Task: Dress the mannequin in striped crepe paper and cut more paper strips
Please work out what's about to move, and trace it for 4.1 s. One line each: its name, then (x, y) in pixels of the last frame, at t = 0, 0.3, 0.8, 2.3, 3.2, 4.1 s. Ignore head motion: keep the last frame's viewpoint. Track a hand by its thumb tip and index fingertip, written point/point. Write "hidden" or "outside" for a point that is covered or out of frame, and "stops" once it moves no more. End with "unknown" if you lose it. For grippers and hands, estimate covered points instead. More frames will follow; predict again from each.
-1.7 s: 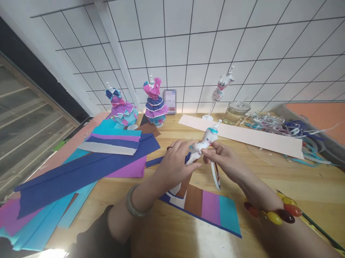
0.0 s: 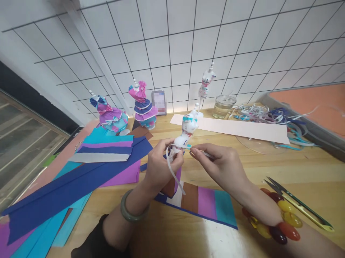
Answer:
small white mannequin with striped crepe skirt: (182, 143) (184, 144) (185, 146) (185, 148) (180, 155) (174, 150)
thin roll of white tape with loose end: (201, 155) (201, 157) (204, 161) (202, 157) (196, 160) (187, 160)
left hand: (181, 152)/(176, 140) (183, 154)/(178, 141) (186, 155)/(181, 142) (195, 172)/(197, 172) (184, 152)/(182, 143) (178, 152)/(176, 143)
right hand: (194, 152)/(190, 152) (193, 149)/(192, 155) (192, 148)/(196, 155) (191, 147)/(187, 147) (190, 150)/(187, 159) (187, 158)/(190, 165)

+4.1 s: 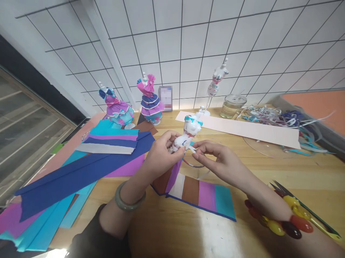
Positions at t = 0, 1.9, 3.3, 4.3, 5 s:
small white mannequin with striped crepe skirt: (181, 146) (181, 148) (182, 153) (186, 154) (182, 145)
yellow and black thread snips: (306, 210) (255, 173) (204, 165) (202, 164) (204, 162)
thin roll of white tape with loose end: (194, 157) (183, 166) (182, 168) (182, 171) (184, 166)
left hand: (185, 148)/(184, 139) (182, 154)/(188, 146) (184, 158)/(192, 149) (184, 159)/(194, 153) (183, 152)/(188, 141)
right hand: (194, 154)/(197, 161) (271, 177)/(262, 174) (208, 167)/(203, 171) (202, 162)/(202, 169) (207, 161)/(203, 167)

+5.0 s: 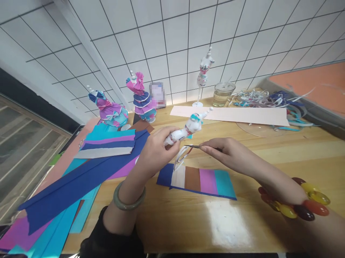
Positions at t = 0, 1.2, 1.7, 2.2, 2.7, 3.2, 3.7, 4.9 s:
small white mannequin with striped crepe skirt: (177, 136) (178, 141) (166, 137) (172, 145) (124, 132) (111, 133) (140, 136) (177, 145)
multicolour striped crepe paper panel: (196, 179) (196, 179) (196, 179) (196, 179) (196, 179) (189, 186) (192, 176) (207, 164)
yellow and black thread snips: (197, 147) (227, 132) (216, 138) stops
thin roll of white tape with loose end: (182, 157) hidden (231, 132) stops
left hand: (178, 142)/(182, 131) (181, 135)/(180, 126) (165, 126)/(165, 120) (171, 134)/(177, 127) (110, 113)/(127, 108) (96, 115)/(116, 111) (135, 124)/(139, 116) (177, 134)/(182, 133)
right hand: (202, 147)/(200, 154) (229, 133)/(233, 133) (198, 143)/(197, 145) (180, 133)/(187, 132) (173, 161)/(178, 160) (170, 170)/(172, 170) (186, 158)/(190, 161) (185, 143)/(184, 148)

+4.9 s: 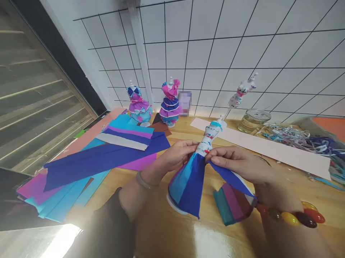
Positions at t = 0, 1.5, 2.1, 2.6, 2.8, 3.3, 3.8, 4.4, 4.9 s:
small white mannequin with striped crepe skirt: (198, 159) (197, 155) (198, 156) (197, 157) (196, 157) (197, 155) (197, 150) (195, 149) (193, 145)
multicolour striped crepe paper panel: (236, 192) (222, 178) (223, 178) (221, 176) (221, 176) (221, 177) (219, 178) (215, 176) (215, 169)
left hand: (203, 148)/(207, 149) (206, 150)/(213, 146) (207, 152)/(214, 148) (205, 146)/(210, 149) (203, 143)/(208, 150) (207, 149)/(212, 148) (207, 151)/(206, 147) (203, 148)/(205, 142) (199, 143)/(198, 128)
right hand: (211, 160)/(206, 165) (210, 149)/(210, 153) (210, 151)/(213, 155) (210, 149)/(213, 154) (209, 150)/(212, 154) (208, 154)/(212, 156) (206, 156)/(210, 156) (204, 155)/(204, 152) (206, 149)/(207, 152)

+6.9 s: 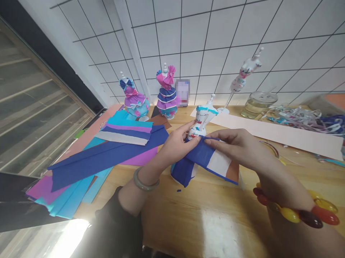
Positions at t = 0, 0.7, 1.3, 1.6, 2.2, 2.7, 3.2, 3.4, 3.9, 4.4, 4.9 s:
right hand: (206, 143)/(199, 141) (205, 144)/(198, 141) (205, 142)/(206, 142) (204, 141)/(208, 141) (204, 140)/(209, 140) (206, 141)/(209, 139) (208, 142)/(204, 143) (209, 141)/(203, 140) (209, 143)/(204, 142) (208, 141)/(208, 138) (207, 143)/(209, 140)

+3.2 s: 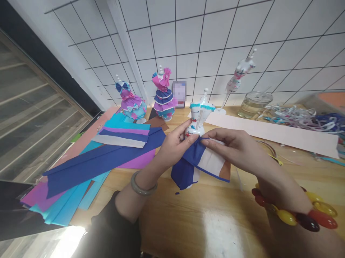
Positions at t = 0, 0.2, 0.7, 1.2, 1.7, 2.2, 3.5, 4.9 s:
left hand: (198, 136)/(194, 117) (199, 135)/(197, 118) (200, 140)/(194, 118) (201, 141)/(195, 119) (202, 143)/(197, 119) (199, 139)/(194, 117) (200, 143)/(195, 119) (200, 136)/(197, 123)
right hand: (204, 144)/(200, 145) (204, 143)/(199, 142) (204, 145)/(200, 144) (204, 143)/(205, 140) (203, 145)/(205, 142) (203, 143)/(203, 143) (203, 144)/(205, 141) (204, 147)/(204, 146)

